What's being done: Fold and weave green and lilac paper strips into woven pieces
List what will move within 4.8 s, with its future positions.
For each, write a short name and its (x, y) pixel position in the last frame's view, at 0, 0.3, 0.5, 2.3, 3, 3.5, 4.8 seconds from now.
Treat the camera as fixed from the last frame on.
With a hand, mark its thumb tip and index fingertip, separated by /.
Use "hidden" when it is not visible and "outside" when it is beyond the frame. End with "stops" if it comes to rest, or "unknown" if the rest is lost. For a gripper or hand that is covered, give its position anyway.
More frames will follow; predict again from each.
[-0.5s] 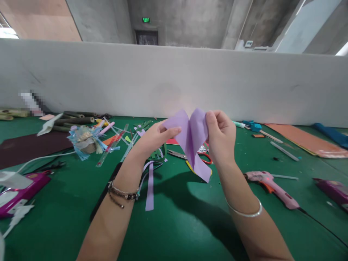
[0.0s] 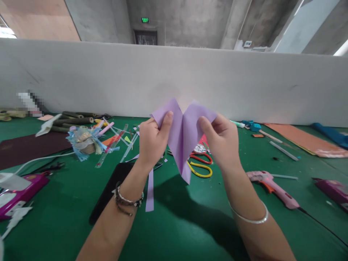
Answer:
lilac paper strip: (174, 130) (173, 133) (170, 132) hidden (170, 129) (160, 119) (164, 122)
lilac paper strip: (192, 130) (191, 133) (196, 133) (209, 113) (191, 128) (196, 121) (188, 130)
right hand: (200, 118)/(198, 126) (204, 114)/(200, 122) (210, 112)/(207, 123) (192, 123)/(189, 131) (187, 125)/(191, 139) (187, 125)/(187, 130) (187, 126)/(184, 132)

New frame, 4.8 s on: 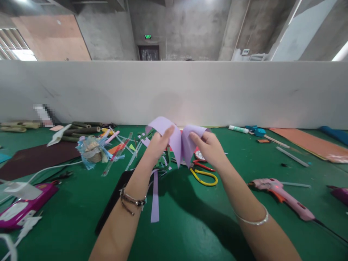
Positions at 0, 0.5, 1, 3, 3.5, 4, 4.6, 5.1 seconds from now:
lilac paper strip: (168, 130) (170, 137) (172, 129) (189, 146) (212, 205) (207, 207) (221, 218) (219, 214)
lilac paper strip: (190, 138) (195, 137) (196, 134) (203, 127) stops
left hand: (174, 128)/(173, 136) (169, 124)/(168, 138) (181, 131)/(180, 141) (188, 155)/(182, 159) (178, 202)/(181, 209) (181, 201)/(181, 206) (183, 222)/(187, 218) (181, 220)/(176, 226)
right hand: (189, 134)/(187, 140) (202, 125)/(198, 133) (191, 133)/(194, 146) unknown

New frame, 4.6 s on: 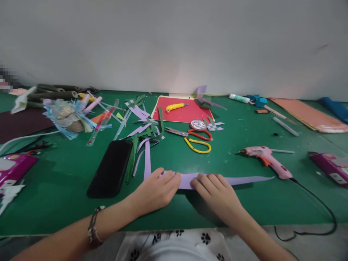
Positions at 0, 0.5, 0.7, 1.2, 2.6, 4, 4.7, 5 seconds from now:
lilac paper strip: (212, 181) (210, 178) (209, 176) (205, 175) (204, 172) (206, 171) stops
left hand: (175, 185)/(179, 181) (173, 183)/(168, 187) (172, 178)/(165, 183) (170, 177)/(164, 182) (163, 179)/(164, 179) (166, 209)/(167, 186) (157, 198)/(160, 181) (130, 157)/(121, 138)
right hand: (200, 185)/(194, 185) (192, 183)/(190, 185) (188, 178)/(192, 182) (187, 174)/(193, 178) (187, 171)/(193, 177) (173, 178)/(180, 179) stops

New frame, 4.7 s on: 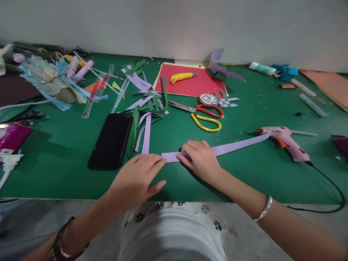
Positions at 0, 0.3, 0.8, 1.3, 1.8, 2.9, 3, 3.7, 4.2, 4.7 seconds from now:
lilac paper strip: (216, 151) (216, 151) (217, 150) (218, 150) (219, 156) (227, 165) (231, 168) (226, 163) (226, 164) (223, 162)
left hand: (160, 173)/(163, 157) (130, 132)/(119, 111) (161, 142)/(161, 129) (180, 162)/(176, 159) (177, 162)/(181, 152) (182, 152)/(176, 156) (181, 151)/(176, 155) (175, 146)/(177, 148) (174, 145)/(174, 153) (177, 153)/(170, 158)
right hand: (177, 155)/(184, 156) (177, 155)/(183, 156) (178, 154)/(183, 156) (186, 161)/(186, 159) (188, 161)/(186, 158) (188, 157)/(186, 149) (188, 155)/(186, 153) (190, 154)/(191, 157) (192, 152)/(200, 163) (189, 155)/(197, 162)

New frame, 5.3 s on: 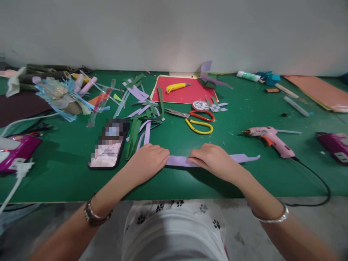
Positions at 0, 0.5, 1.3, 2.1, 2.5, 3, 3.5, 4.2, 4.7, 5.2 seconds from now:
lilac paper strip: (207, 161) (197, 163) (188, 163) (179, 162) (180, 162) (181, 161) (184, 159) (184, 160) (184, 160) (186, 159)
left hand: (169, 158)/(163, 163) (174, 160)/(168, 164) (166, 160)/(160, 166) (180, 161)/(174, 164) (177, 163)/(172, 165) (178, 160)/(173, 162) (174, 157)/(176, 157) (156, 156)/(167, 153) (140, 153)/(152, 144) (150, 167)/(168, 165)
right hand: (187, 159)/(195, 164) (190, 160)/(199, 167) (196, 161)/(201, 166) (192, 159)/(199, 163) (204, 160)/(209, 164) (205, 158)/(213, 162) (208, 156)/(215, 161) (214, 158)/(221, 162) stops

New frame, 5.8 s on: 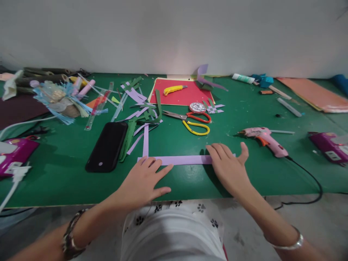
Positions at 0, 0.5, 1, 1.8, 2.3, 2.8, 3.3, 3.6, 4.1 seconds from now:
lilac paper strip: (186, 159) (186, 160) (186, 160) (185, 158) (183, 149) (167, 148) (160, 145) (156, 151) (174, 145)
left hand: (168, 188)/(171, 167) (167, 187)/(171, 167) (167, 185)/(171, 166) (188, 160)/(189, 158) (198, 147)/(187, 149) (171, 141)/(166, 148) (174, 143)/(171, 147) (184, 148)/(175, 154) (126, 132)/(118, 137)
right hand: (216, 156)/(205, 152) (180, 192)/(178, 164) (212, 181)/(209, 157) (212, 166)/(206, 157) (206, 144)/(204, 151) (225, 139)/(223, 148) (192, 146)/(195, 150) (189, 151)/(196, 160) (214, 148)/(228, 159)

